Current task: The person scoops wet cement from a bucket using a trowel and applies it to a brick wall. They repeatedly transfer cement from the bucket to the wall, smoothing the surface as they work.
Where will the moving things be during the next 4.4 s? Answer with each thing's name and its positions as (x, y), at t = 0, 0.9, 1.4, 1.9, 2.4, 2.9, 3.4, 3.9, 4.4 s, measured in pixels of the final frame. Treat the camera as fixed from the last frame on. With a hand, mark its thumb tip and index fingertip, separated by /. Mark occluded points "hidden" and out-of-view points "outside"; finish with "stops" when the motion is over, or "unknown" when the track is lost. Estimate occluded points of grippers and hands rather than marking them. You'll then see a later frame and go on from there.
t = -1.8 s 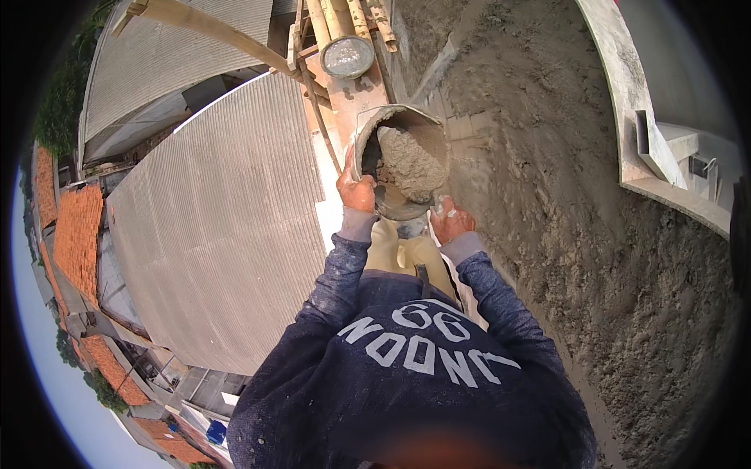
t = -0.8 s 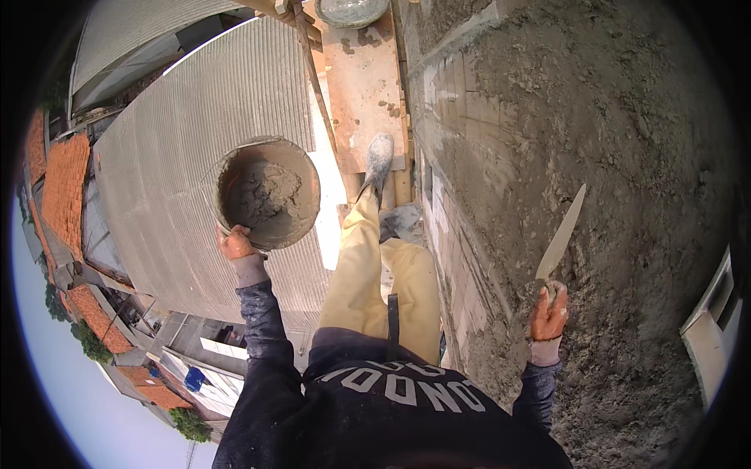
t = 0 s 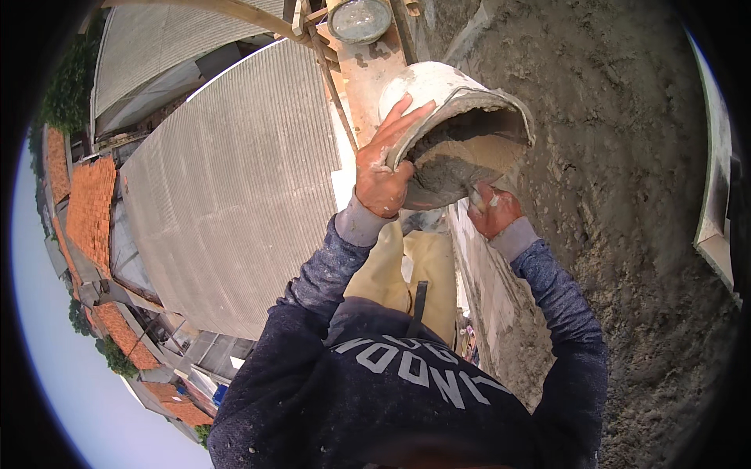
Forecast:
white cement-coated bucket: (455, 132) (363, 137) (292, 176) (389, 130) (422, 96) (446, 99) (421, 113) (355, 137) (288, 183)
pointed steel trowel with wooden handle: (452, 176) (387, 151) (508, 120) (472, 151) (447, 130) (432, 155) (432, 131) (385, 146) (505, 137)
left hand: (408, 165)/(426, 119) (332, 162)/(317, 145) (271, 195)/(255, 186) (360, 155)/(349, 124) (393, 127)/(406, 89) (407, 137)/(413, 98) (391, 133)/(385, 99) (325, 160)/(314, 147) (271, 204)/(261, 194)
right hand: (475, 205)/(480, 180) (410, 191)/(417, 175) (498, 151)/(498, 151) (502, 191)/(502, 168) (482, 179)/(478, 153) (442, 185)/(449, 159) (449, 180)/(457, 163) (405, 181)/(411, 166) (497, 167)/(500, 173)

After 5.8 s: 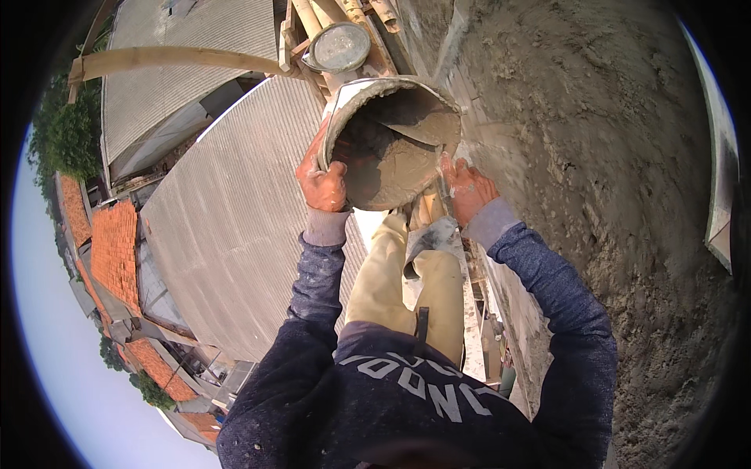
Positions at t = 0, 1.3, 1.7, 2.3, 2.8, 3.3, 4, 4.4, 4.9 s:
white cement-coated bucket: (391, 141) (415, 140) (408, 141) (282, 217) (325, 199) (431, 165) (421, 190) (299, 227) (271, 255)
pointed steel trowel with wooden handle: (417, 134) (408, 164) (426, 154) (359, 225) (547, 239) (471, 135) (406, 206) (374, 241) (510, 275)
left hand: (340, 168)/(329, 124) (362, 180)/(347, 139) (374, 172)/(360, 131) (266, 246)/(250, 238) (300, 227)/(286, 213) (388, 194)/(382, 142) (369, 228)/(365, 173) (271, 260)/(257, 244) (254, 289)/(239, 277)
right hand: (463, 196)/(448, 159) (436, 232)/(445, 200) (447, 211)/(458, 189) (387, 255)/(392, 239) (537, 289)/(548, 281) (502, 199)/(503, 168) (431, 258)/(438, 226) (407, 270)/(409, 256) (503, 307)/(513, 302)

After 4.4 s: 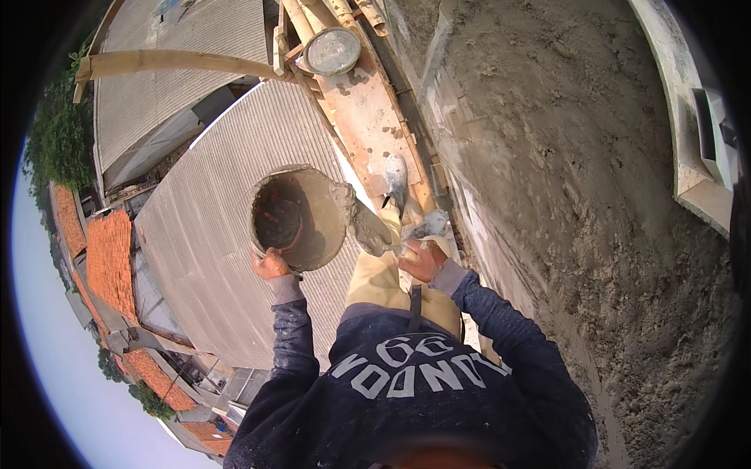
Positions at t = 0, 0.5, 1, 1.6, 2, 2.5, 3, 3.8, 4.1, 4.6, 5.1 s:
white cement-coated bucket: (299, 218) (273, 247) (253, 155) hidden hidden hidden hidden hidden hidden hidden hidden
pointed steel trowel with wooden handle: (370, 229) (500, 259) (496, 267) (466, 204) (463, 237) (453, 232) (456, 226) (436, 261) (437, 247) (431, 239) (423, 234)
left hand: (273, 249)/(260, 235) (256, 279)/(241, 268) (226, 214)/(225, 196) unknown
right hand: (402, 254)/(403, 242) (495, 290)/(505, 285) (490, 288)/(496, 283) (452, 236)/(467, 235) (429, 275)/(438, 271) (415, 267)/(426, 264) (434, 259)/(442, 257) (424, 305)/(428, 299) (425, 285)/(428, 281) (418, 271)/(426, 270) (409, 266)/(417, 269)

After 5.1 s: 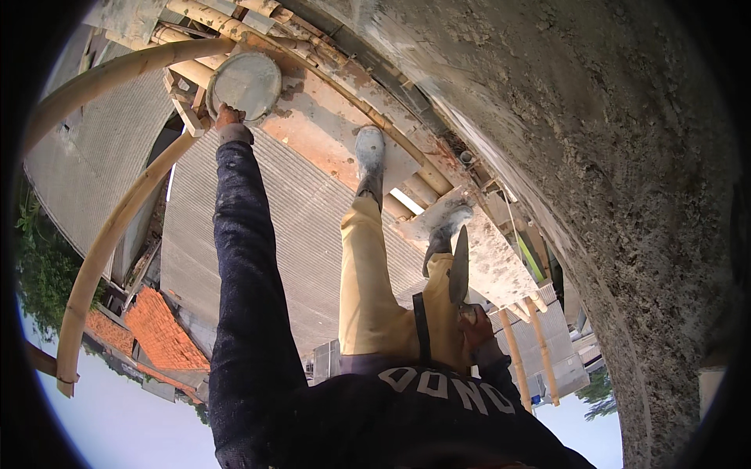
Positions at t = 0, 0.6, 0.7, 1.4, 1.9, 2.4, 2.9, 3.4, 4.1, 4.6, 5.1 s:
pointed steel trowel with wooden handle: (459, 273) (560, 244) (567, 243) (593, 245) (604, 235) (611, 243) (604, 246) (485, 231) (462, 233) stops
gray cement-coated bucket: (245, 88) (414, 198) (424, 206) (494, 277) (448, 259) (429, 236) (445, 243) (443, 253) (450, 242) stops
left hand: (226, 102)/(231, 106) (343, 162)/(346, 180) (357, 169)/(359, 185) (445, 246)/(449, 256) (422, 254)/(423, 250) (429, 245)/(404, 235) (437, 239)/(431, 234) (420, 258)/(413, 253) (432, 250)/(425, 241) (436, 250)/(431, 249) (438, 250)/(433, 249)
right hand: (459, 320)/(466, 312) (561, 288)/(568, 277) (570, 286)/(578, 275) (603, 266)/(607, 260) (606, 265)/(613, 261) (611, 265)/(617, 262) (602, 265)/(609, 263) (515, 243)/(510, 231) (481, 245)/(478, 235) (474, 247)/(476, 233) (474, 241)/(476, 232)

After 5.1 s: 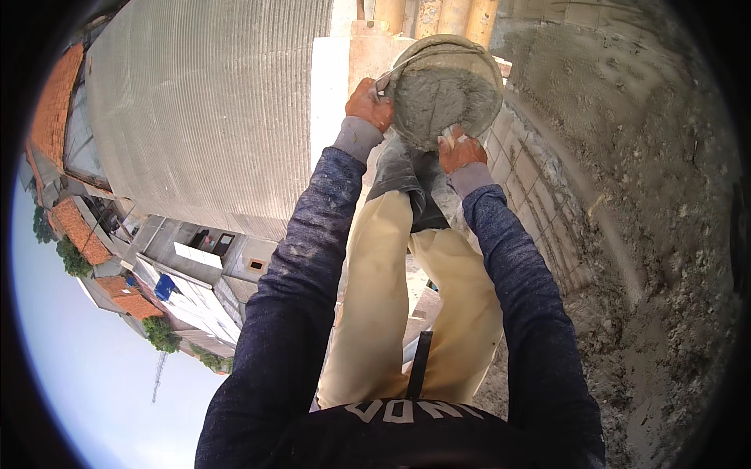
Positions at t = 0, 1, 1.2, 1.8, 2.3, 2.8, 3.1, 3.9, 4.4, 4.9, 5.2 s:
pointed steel trowel with wooden handle: (447, 114) (449, 122) (456, 118) (442, 102) (424, 11) (642, 105) (498, 64) (448, 77) (616, 43) (542, 93) (447, 98)
gray cement-coated bucket: (446, 93) (444, 95) (438, 94) (421, 85) (417, 88) (427, 79) (426, 74) (425, 75) (415, 72) (432, 76) (430, 79)
left hand: (387, 99)/(379, 93) (385, 95)/(378, 85) (378, 88)/(370, 82) (354, 82)/(359, 69) (361, 80)/(365, 71) (377, 73)/(380, 56) (388, 61)/(393, 46) (367, 62)/(379, 50) (353, 62)/(363, 52) (386, 60)/(394, 46) (388, 61)/(397, 48)
right hand: (451, 146)/(462, 140) (455, 171)/(470, 155) (465, 177)/(480, 161) (461, 150)/(472, 135) (485, 71)/(490, 56) (632, 153)/(642, 148) (522, 114)/(525, 95) (502, 127)/(506, 103) (627, 93)/(626, 89) (570, 149)/(581, 134) (481, 119)/(485, 100)

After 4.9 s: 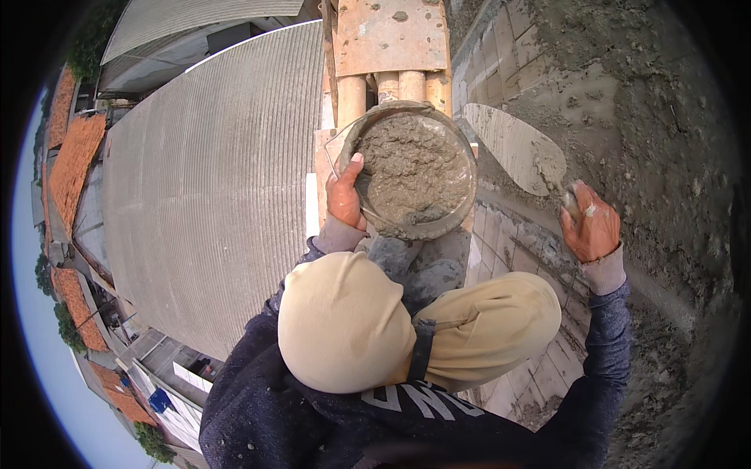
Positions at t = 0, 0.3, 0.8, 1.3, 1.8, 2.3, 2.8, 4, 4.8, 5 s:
pointed steel trowel with wooden handle: (524, 156) (431, 197) (425, 169) (491, 132) (563, 169) (439, 186) (421, 180) (475, 153) (433, 178) (446, 153)
gray cement-coated bucket: (410, 171) (407, 173) (400, 173) (388, 175) (403, 174) (407, 175) (401, 176) (420, 169) (405, 174) (384, 179)
left hand: (359, 158)/(367, 145) (360, 157)/(370, 145) (339, 162)/(352, 150) (325, 172)/(339, 162) (351, 165)/(355, 153) (361, 159)/(370, 151) (344, 167)/(350, 157) (384, 153)/(381, 141) (352, 174)/(353, 156) (331, 188)/(333, 170)
right hand: (570, 204)/(576, 181) (470, 211)/(470, 189) (482, 213)/(485, 191) (535, 166)/(530, 162) (595, 229)/(604, 212) (482, 224)/(489, 208) (473, 217)/(474, 196) (505, 200)/(508, 180) (478, 219)/(485, 200) (484, 199)/(492, 178)

